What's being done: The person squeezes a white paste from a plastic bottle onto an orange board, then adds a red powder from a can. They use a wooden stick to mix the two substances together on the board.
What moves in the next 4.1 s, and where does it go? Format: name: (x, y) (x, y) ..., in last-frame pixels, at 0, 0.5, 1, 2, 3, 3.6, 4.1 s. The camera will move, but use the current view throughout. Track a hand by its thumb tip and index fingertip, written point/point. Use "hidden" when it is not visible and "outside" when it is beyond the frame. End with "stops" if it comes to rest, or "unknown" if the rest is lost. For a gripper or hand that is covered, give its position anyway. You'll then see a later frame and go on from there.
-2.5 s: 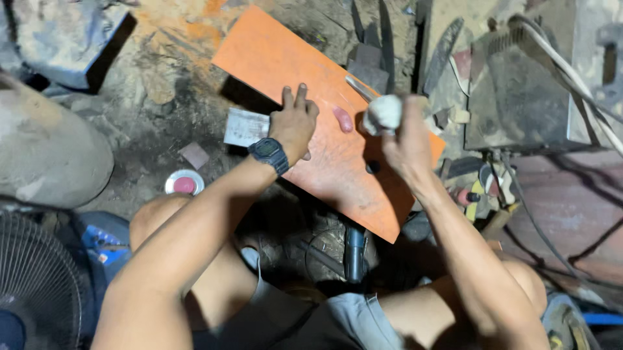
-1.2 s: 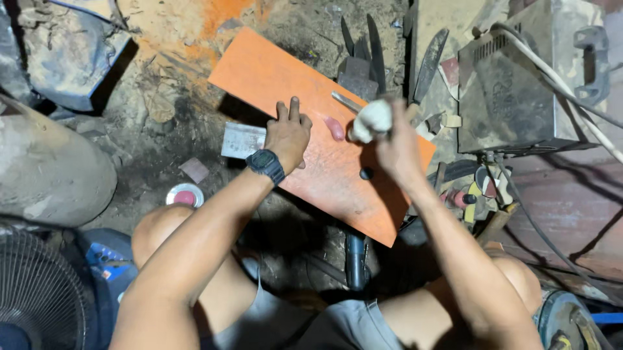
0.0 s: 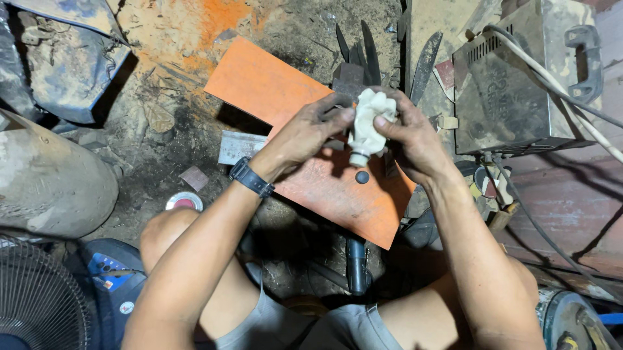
crumpled white plastic bottle: (369, 124) (364, 122) (364, 127) (358, 132) (361, 128) (366, 119) (365, 117)
left hand: (346, 119)/(350, 110) (367, 150)/(362, 100) (374, 150)/(366, 109) (373, 151)/(368, 116) (372, 158)/(369, 114) (366, 144)/(367, 103) (361, 133)/(362, 98)
right hand: (375, 119)/(373, 91) (384, 131)/(374, 91) (384, 125)/(370, 103) (382, 123)/(368, 103) (377, 141)/(375, 109) (370, 136)/(375, 103) (366, 135)/(377, 99)

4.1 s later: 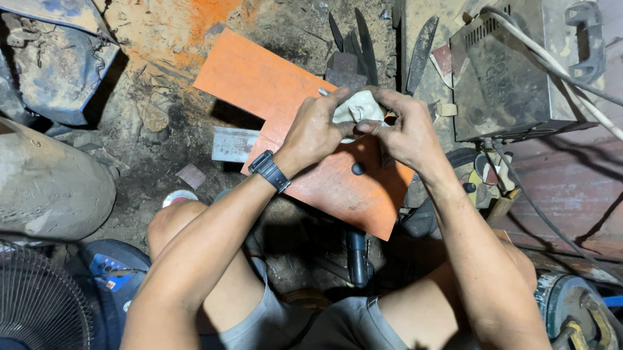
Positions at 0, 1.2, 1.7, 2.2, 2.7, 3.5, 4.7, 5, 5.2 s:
crumpled white plastic bottle: (357, 111) (350, 144) (348, 148) (343, 158) (343, 159) (342, 129) (335, 133) (324, 126) (326, 128)
left hand: (354, 128)/(353, 92) (344, 141)/(347, 130) (343, 151)/(346, 139) (338, 160)/(337, 157) (339, 158)/(338, 156) (333, 138)/(320, 122) (335, 139)/(335, 121) (330, 137)/(313, 107) (333, 139)/(312, 108)
right hand: (358, 129)/(368, 92) (351, 146)/(348, 135) (347, 147)/(347, 140) (341, 156)/(342, 157) (344, 153)/(343, 154) (347, 139)/(355, 112) (361, 125)/(364, 104) (395, 105)/(393, 98) (388, 119)/(388, 109)

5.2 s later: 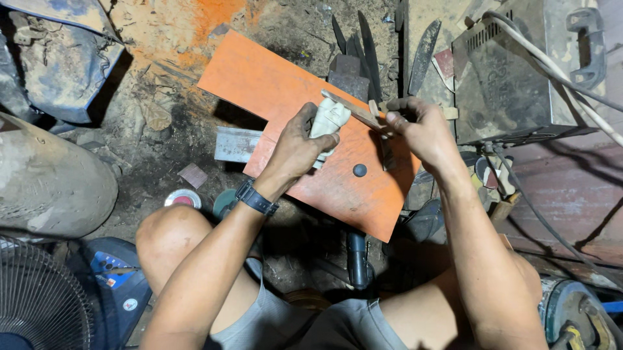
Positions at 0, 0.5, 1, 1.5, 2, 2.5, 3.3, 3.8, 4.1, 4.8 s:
crumpled white plastic bottle: (328, 126) (312, 119) (315, 123) (322, 124) (346, 144) (343, 152) (357, 147) (364, 142) (366, 143) (360, 135)
left hand: (335, 138)/(314, 106) (321, 131)/(313, 112) (323, 133)/(313, 115) (329, 138)/(314, 108) (347, 153)/(346, 125) (345, 160)/(333, 135) (345, 135)/(349, 146) (350, 121)/(352, 137) (352, 122)/(352, 135) (357, 135)/(355, 129)
right hand: (390, 118)/(390, 108) (404, 135)/(411, 110) (404, 122)/(416, 115) (401, 116)/(415, 106) (358, 152)/(356, 109) (347, 156)/(346, 126) (365, 134)/(358, 126) (375, 123)/(358, 124) (375, 124)/(358, 124) (371, 128)/(362, 109)

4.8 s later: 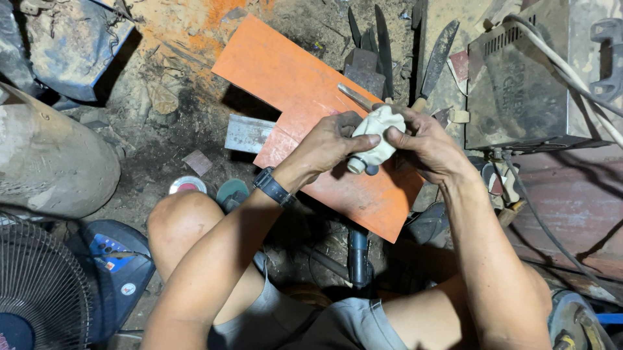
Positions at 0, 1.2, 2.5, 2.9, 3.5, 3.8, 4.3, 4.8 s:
crumpled white plastic bottle: (376, 136) (373, 106) (354, 109) (364, 116) (367, 111) (368, 113) (368, 111) (354, 118)
left hand: (373, 136)/(370, 130) (367, 119)/(361, 97) (354, 119)/(343, 95) (365, 126)/(353, 109) (367, 126)/(360, 102) (368, 127)/(361, 103) (366, 127)/(362, 103) (364, 125)/(353, 103)
right hand: (388, 130)/(378, 110) (374, 116)/(376, 99) (416, 115)/(422, 89) (502, 108)/(505, 96) (490, 115)/(494, 101) (509, 106)/(508, 103) (429, 121)/(430, 107) (430, 125)/(430, 109)

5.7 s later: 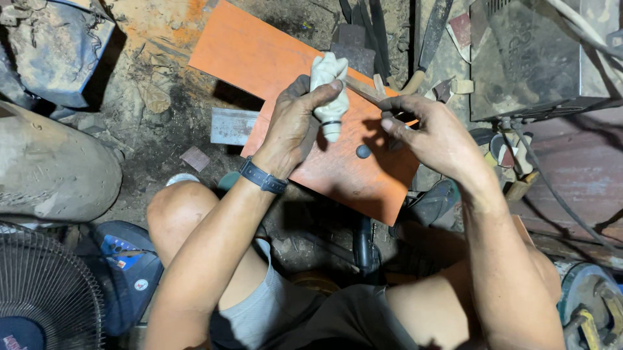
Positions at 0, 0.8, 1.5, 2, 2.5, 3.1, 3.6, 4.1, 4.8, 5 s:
crumpled white plastic bottle: (329, 92) (359, 84) (355, 75) (352, 60) (359, 71) (361, 79) (362, 79) (361, 68) (358, 81) (361, 84)
left hand: (334, 86)/(330, 81) (353, 103)/(345, 68) (350, 89)/(343, 62) (346, 71)/(342, 46) (352, 80)/(347, 50) (352, 90)/(353, 61) (351, 88)/(352, 66) (351, 82)/(354, 49) (348, 85)/(353, 56) (356, 81)/(360, 55)
right hand: (385, 127)/(384, 108) (360, 102)/(360, 84) (355, 89)/(356, 72) (364, 75)/(353, 66) (356, 78)/(365, 46) (368, 85)/(368, 53) (366, 82)/(380, 60) (356, 80)/(369, 46) (363, 86)/(370, 57) (368, 85)/(373, 61)

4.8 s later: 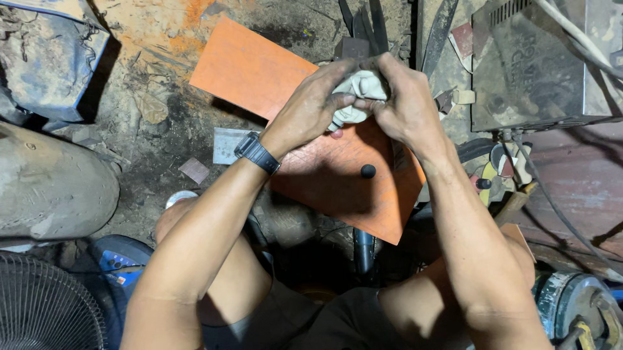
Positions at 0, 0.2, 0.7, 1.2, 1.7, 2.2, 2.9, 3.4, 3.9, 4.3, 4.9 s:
crumpled white plastic bottle: (357, 94) (360, 97) (361, 99) (365, 105) (364, 90) (356, 83) (359, 71) (362, 64) (366, 63) (359, 69) (356, 68)
left hand: (347, 98)/(352, 68) (355, 93)/(359, 68) (356, 92)/(362, 71) (361, 104)/(355, 72) (361, 110)/(357, 93) (346, 95)/(340, 72) (347, 85)/(340, 72) (349, 79)/(347, 70) (348, 92)/(343, 61) (341, 92)/(345, 69) (340, 87)/(342, 65)
right hand: (362, 99)/(369, 72) (367, 98)/(372, 76) (364, 101)/(375, 82) (366, 105)/(373, 79) (379, 62)/(371, 83) (364, 92)/(374, 86) (358, 90)/(374, 79) (358, 82)/(373, 67) (360, 89)/(362, 68) (356, 95)/(357, 70) (350, 93)/(350, 71)

